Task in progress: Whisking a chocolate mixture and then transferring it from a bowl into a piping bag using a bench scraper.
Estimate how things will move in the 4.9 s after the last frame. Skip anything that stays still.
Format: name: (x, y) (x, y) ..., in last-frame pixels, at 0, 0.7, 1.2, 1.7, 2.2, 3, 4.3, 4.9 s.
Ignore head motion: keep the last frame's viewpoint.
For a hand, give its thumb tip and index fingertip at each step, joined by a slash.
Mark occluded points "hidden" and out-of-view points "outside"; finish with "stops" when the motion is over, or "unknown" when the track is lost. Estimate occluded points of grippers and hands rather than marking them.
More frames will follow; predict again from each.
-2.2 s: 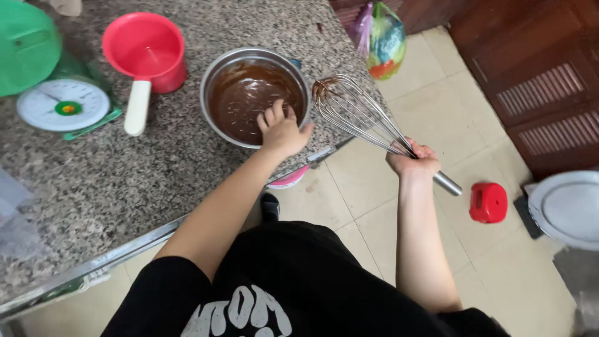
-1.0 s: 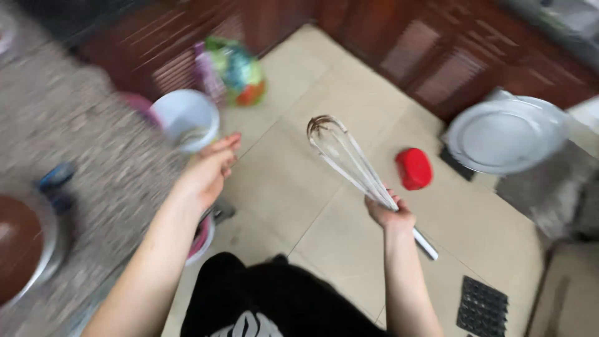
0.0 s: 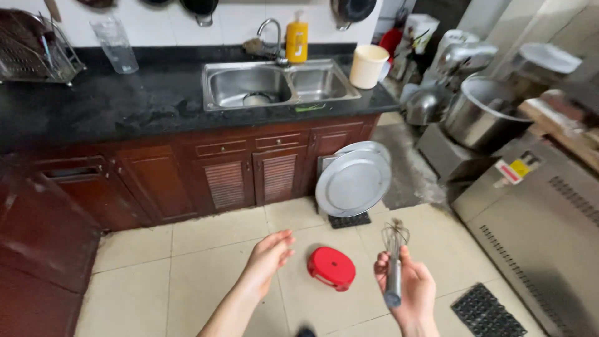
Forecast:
large metal whisk: (395, 257) (295, 92) (265, 68) (250, 78) (245, 75) (245, 75) (245, 75) (243, 114)
chrome faucet handle: (282, 61) (282, 61) (282, 61) (282, 61) (282, 61) (282, 60) (276, 42) (276, 42)
left hand: (285, 242)/(291, 234) (240, 129)/(240, 129) (237, 73)/(232, 76) (222, 83)/(216, 88) (248, 66)/(251, 68) (247, 62)/(248, 64) (252, 39)/(246, 44) (245, 93)/(249, 93)
right hand: (401, 262)/(402, 247) (296, 116)/(300, 103) (267, 90)/(265, 83) (253, 94)/(248, 92) (282, 60)/(283, 63) (281, 64)/(282, 59) (246, 50)/(239, 52) (258, 121)/(255, 120)

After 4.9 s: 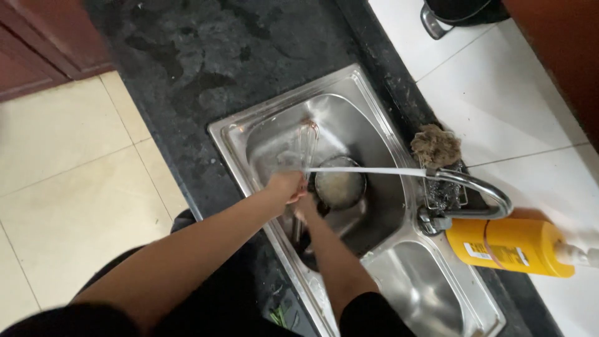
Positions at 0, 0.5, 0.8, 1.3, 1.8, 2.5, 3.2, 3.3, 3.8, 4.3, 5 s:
large metal whisk: (305, 168) (303, 178) (326, 194) (342, 172) (344, 175) (346, 181) (336, 192) (346, 198) (329, 200) (304, 173) (314, 177)
brown dish scrubber: (435, 146) (435, 146) (435, 146) (429, 130) (397, 160) (411, 153) (479, 146) (462, 157) (416, 180) (370, 157) (368, 173)
left hand: (302, 176)/(303, 183) (287, 186)/(289, 193) (337, 168)/(335, 177) (340, 187)/(341, 163) (341, 188)/(338, 158) (340, 191)/(357, 156) (353, 200)/(353, 171) (369, 202)/(368, 174) (350, 200)/(341, 204) (322, 175)/(323, 158) (324, 184)/(326, 160)
right hand: (297, 200)/(298, 193) (294, 198)/(292, 199) (321, 228)/(315, 226) (420, 141)/(445, 136) (392, 169)/(417, 167) (420, 138)/(412, 142) (474, 138)/(480, 145) (458, 158)/(466, 159) (416, 168)/(421, 171) (386, 149)/(385, 142) (381, 159)/(374, 153)

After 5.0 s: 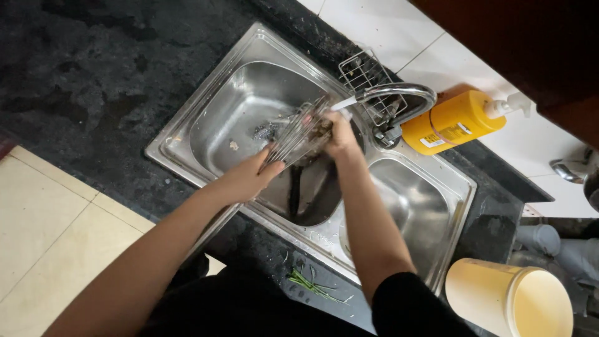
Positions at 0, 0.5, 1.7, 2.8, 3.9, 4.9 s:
large metal whisk: (270, 163) (261, 164) (265, 169) (298, 149) (362, 146) (340, 138)
brown dish scrubber: (319, 131) (312, 140) (327, 132) (364, 78) (367, 87) (367, 87)
left hand: (280, 166)/(273, 142) (255, 156)/(254, 153) (263, 146)/(273, 159) (289, 126)/(303, 141) (308, 92)/(301, 109) (314, 95)/(305, 98)
right hand: (323, 114)/(315, 112) (325, 116)/(317, 118) (348, 95)/(338, 102) (355, 77)/(367, 72) (426, 202)/(406, 170) (311, 98)/(306, 87)

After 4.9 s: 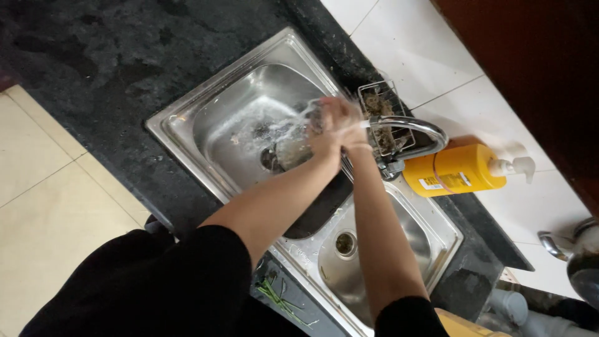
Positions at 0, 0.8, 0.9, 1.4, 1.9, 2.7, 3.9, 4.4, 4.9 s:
large metal whisk: (344, 157) (336, 173) (328, 173) (294, 169) (277, 181) (280, 175) hidden hidden hidden
left hand: (330, 109)/(320, 111) (315, 92)/(324, 97) (301, 91)/(307, 97) (240, 73)/(263, 78) (204, 85)/(234, 94) (215, 67)/(255, 92) unknown
right hand: (325, 112)/(324, 100) (394, 166)/(390, 162) (398, 163)/(391, 162) (341, 184)/(337, 181) (394, 168)/(398, 164) (300, 230)/(308, 210) unknown

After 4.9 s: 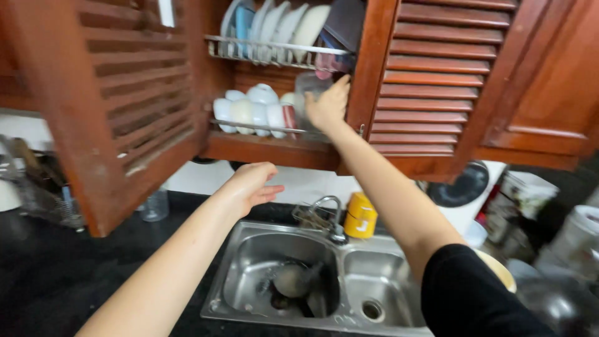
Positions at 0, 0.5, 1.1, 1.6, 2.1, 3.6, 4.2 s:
louvered wooden cabinet door: (431, 80) (547, 124) (574, 121) (550, 115) (528, 115) (445, 106) (445, 106)
clear rectangular plastic container: (311, 98) (311, 98) (311, 98) (311, 98) (311, 98) (330, 87) (341, 88)
left hand: (274, 171)/(277, 172) (341, 185)/(343, 186) (361, 183)/(362, 183) (350, 170)/(351, 172) (328, 158)/(328, 160) (319, 129)/(320, 115) (338, 121)/(325, 101)
right hand: (310, 95)/(351, 75) (477, 143)/(533, 128) (486, 152)/(519, 134) (486, 116)/(544, 120) (476, 105)/(525, 112) (351, 81)/(346, 105) (363, 84)/(361, 105)

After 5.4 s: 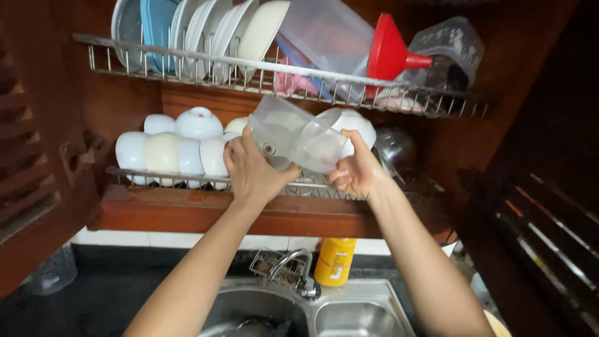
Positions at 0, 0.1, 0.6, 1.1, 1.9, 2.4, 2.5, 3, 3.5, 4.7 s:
clear rectangular plastic container: (304, 136) (304, 132) (297, 127) (295, 135) (247, 185) (247, 185) hidden hidden hidden hidden
clear round measuring cup: (273, 145) (274, 140) (267, 145) (224, 151) outside outside outside hidden hidden hidden
left hand: (297, 169)/(246, 129) (296, 166)/(247, 121) (287, 176)/(242, 122) (254, 185)/(173, 130) outside/(18, 147) unknown
right hand: (345, 129)/(324, 162) (348, 125)/(325, 157) (336, 137)/(312, 161) (319, 140)/(309, 149) unknown

